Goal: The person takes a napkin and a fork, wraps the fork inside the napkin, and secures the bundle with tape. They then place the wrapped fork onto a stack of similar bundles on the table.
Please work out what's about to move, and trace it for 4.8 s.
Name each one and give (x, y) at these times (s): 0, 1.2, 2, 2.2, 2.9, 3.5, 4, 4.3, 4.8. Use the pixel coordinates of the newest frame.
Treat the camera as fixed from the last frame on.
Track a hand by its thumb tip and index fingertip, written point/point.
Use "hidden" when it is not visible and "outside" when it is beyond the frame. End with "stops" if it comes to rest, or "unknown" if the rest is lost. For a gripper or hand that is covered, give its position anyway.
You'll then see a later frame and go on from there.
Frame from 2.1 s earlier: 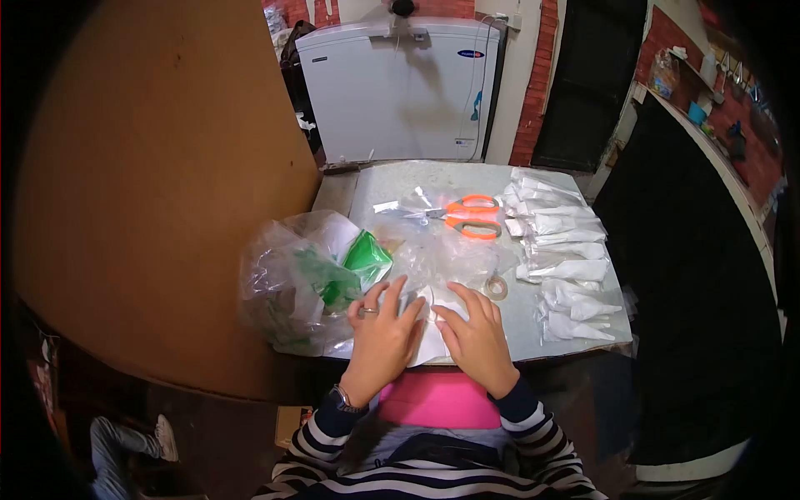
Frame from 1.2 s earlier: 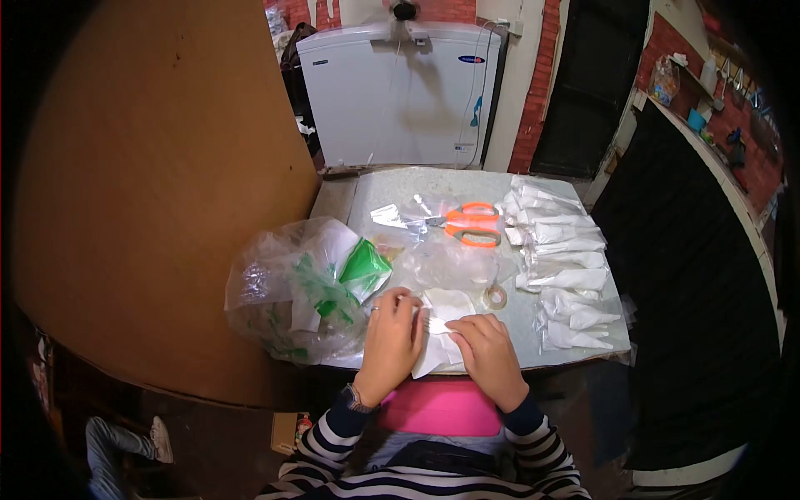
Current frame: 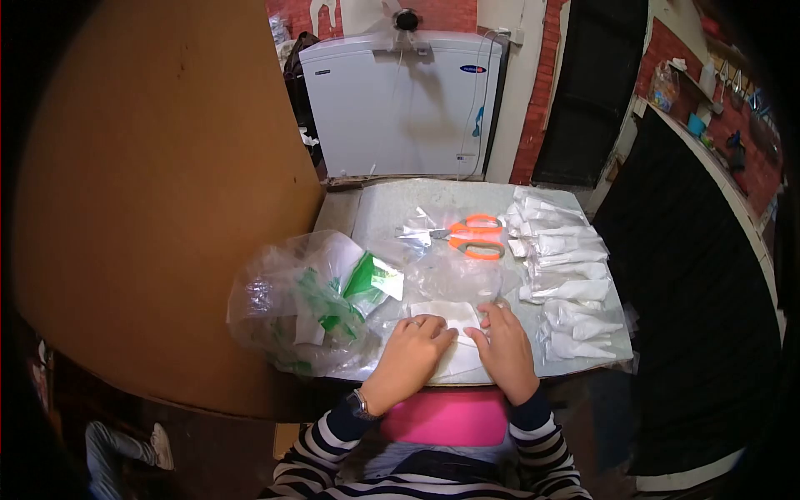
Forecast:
white paper napkin: (450, 339) (449, 340) (452, 346) (463, 349) (459, 351) (456, 350) (451, 345) (434, 344) (430, 343)
white plastic fork: (462, 335) (469, 340) (469, 340) (475, 340) (473, 342) (468, 341) (458, 339) (444, 333) (441, 335)
left hand: (441, 349)/(453, 332) (438, 345)/(447, 332) (450, 345)/(456, 331) (459, 349)/(468, 335) (455, 351)/(468, 336) (454, 350)/(466, 336) (454, 345)/(459, 329) (421, 340)/(426, 326) (405, 327)/(390, 315)
right hand: (471, 330)/(480, 315) (484, 352)/(483, 334) (482, 350)/(482, 338) (481, 350)/(482, 338) (481, 351)/(482, 338) (474, 349)/(476, 339) (470, 348)/(464, 335) (471, 357)/(454, 335) (446, 364)/(443, 338)

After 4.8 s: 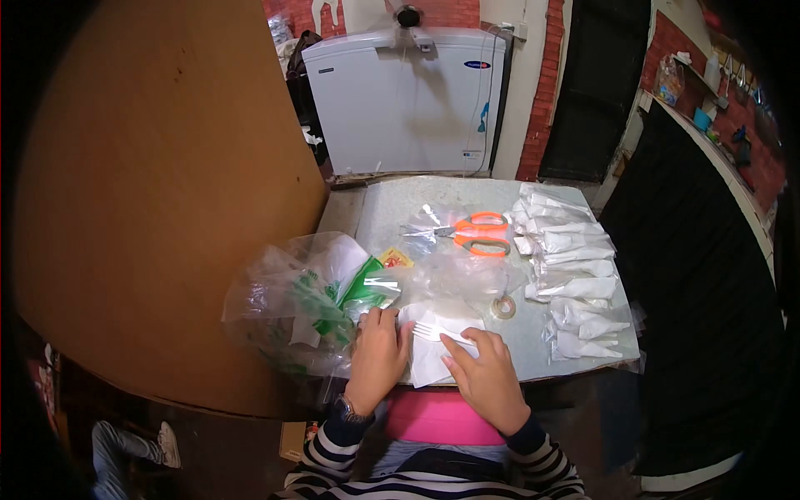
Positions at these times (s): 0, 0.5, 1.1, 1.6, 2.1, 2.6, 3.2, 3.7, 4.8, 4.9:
white paper napkin: (434, 343) (433, 343) (435, 343) (437, 343) (437, 344) (439, 344) (440, 334) (444, 329) stops
left hand: (409, 326)/(394, 314) (419, 327)/(415, 319) (414, 323)/(410, 320) (422, 327)/(421, 322) (407, 340)/(425, 328) (410, 348)/(428, 335) (414, 338)/(424, 326) (430, 337)/(433, 325) (426, 332)/(431, 323) (427, 331)/(431, 322)
right hand: (450, 364)/(447, 338) (453, 356)/(446, 336) (459, 346)/(448, 331) (459, 344)/(448, 331) (460, 346)/(448, 330) (452, 348)/(453, 333) (460, 353)/(460, 339) (459, 338)/(461, 324) (462, 329)/(464, 322) (462, 329)/(465, 322)

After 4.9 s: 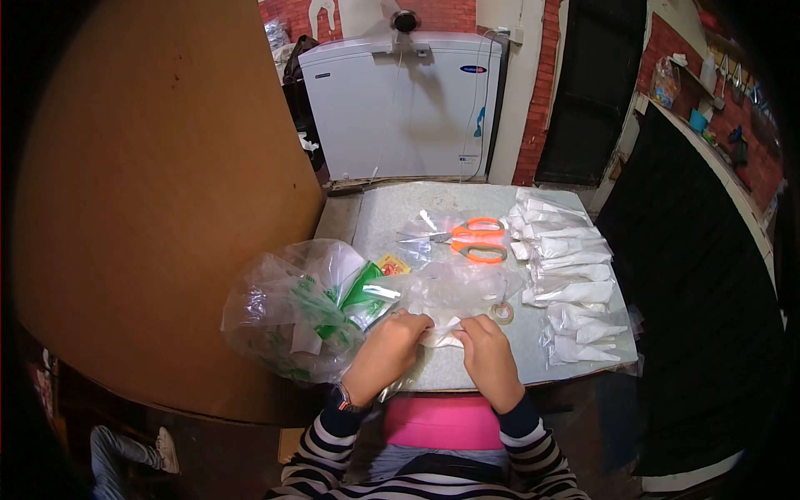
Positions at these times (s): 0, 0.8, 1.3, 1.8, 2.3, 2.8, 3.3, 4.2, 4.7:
white paper napkin: (441, 332) (444, 329) (444, 333) (452, 341) (454, 338) (452, 342) (449, 347) (448, 342) (445, 335)
left hand: (424, 337)/(428, 328) (427, 334)/(413, 314) (427, 340)/(415, 325) (426, 339)/(432, 328) (425, 337)/(439, 324) (415, 340)/(437, 329) stops
right hand: (459, 335)/(462, 327) (458, 335)/(478, 308) (462, 337)/(470, 326) (466, 341)/(464, 328) (458, 344)/(454, 328) (464, 346)/(455, 327) (465, 352)/(448, 327) (472, 337)/(457, 326) (473, 335)/(453, 323)

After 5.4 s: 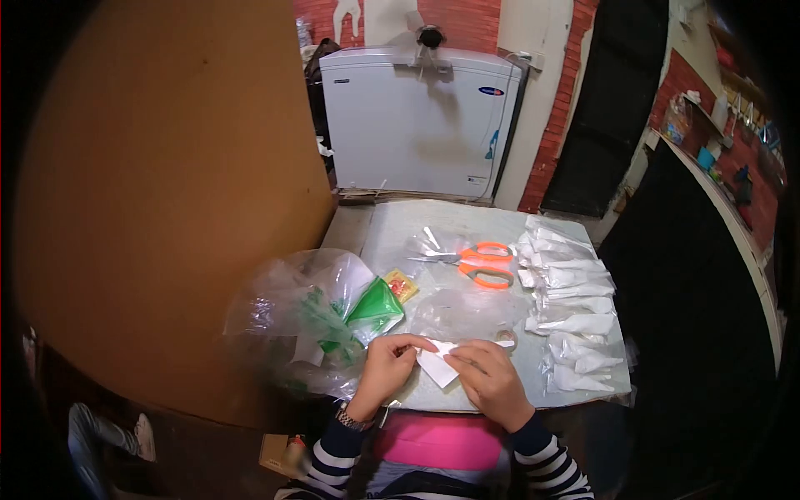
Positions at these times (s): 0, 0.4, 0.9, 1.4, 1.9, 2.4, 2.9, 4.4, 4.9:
white paper napkin: (439, 362) (436, 361) (443, 365) (454, 356) (445, 356) (445, 349) (445, 348) (445, 345) (443, 336)
left hand: (412, 351)/(432, 348) (413, 353)/(430, 357) (417, 358)/(425, 364) (430, 345)/(434, 332) (424, 340)/(432, 334) (423, 341)/(432, 335) (447, 361)/(444, 343) (440, 358)/(442, 349) (440, 348)/(436, 346)
right hand: (461, 374)/(449, 359) (451, 375)/(446, 361) (449, 364)/(455, 345) (460, 361)/(463, 345) (451, 367)/(463, 350) (452, 368)/(463, 351) (454, 367)/(462, 346) (459, 364)/(458, 337) (457, 355)/(455, 332)

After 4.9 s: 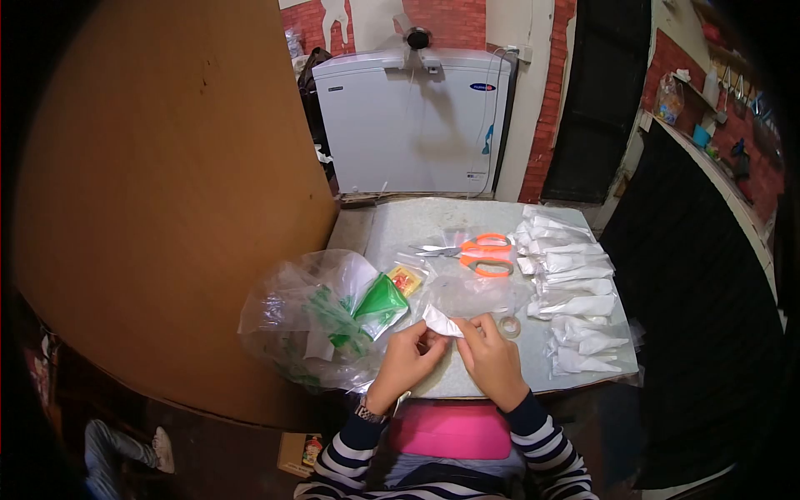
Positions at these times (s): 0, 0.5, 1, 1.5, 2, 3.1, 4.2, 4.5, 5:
left hand: (444, 336)/(441, 335) (444, 327)/(450, 335) (427, 320)/(437, 326) (430, 322)/(429, 332) (436, 325)/(437, 315) (430, 323)/(432, 321) (437, 328)/(443, 319) (437, 330)/(442, 319) (440, 326)/(446, 325)
right hand: (461, 342)/(457, 320) (455, 337)/(453, 315) (447, 349)/(451, 323) (454, 357)/(464, 341) (474, 353)/(477, 340) (468, 361)/(468, 348) (458, 345)/(442, 343) (456, 345)/(441, 350) (453, 355)/(454, 347)

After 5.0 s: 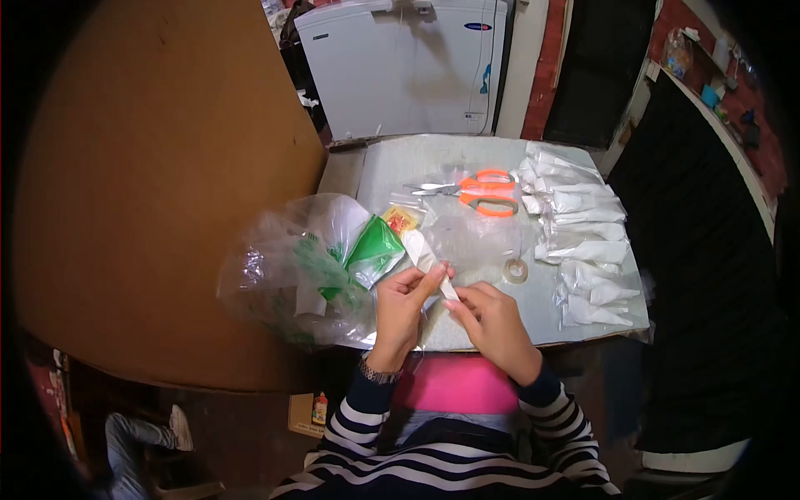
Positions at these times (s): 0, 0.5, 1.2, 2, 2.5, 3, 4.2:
right hand: (455, 303)/(456, 295) outside unknown

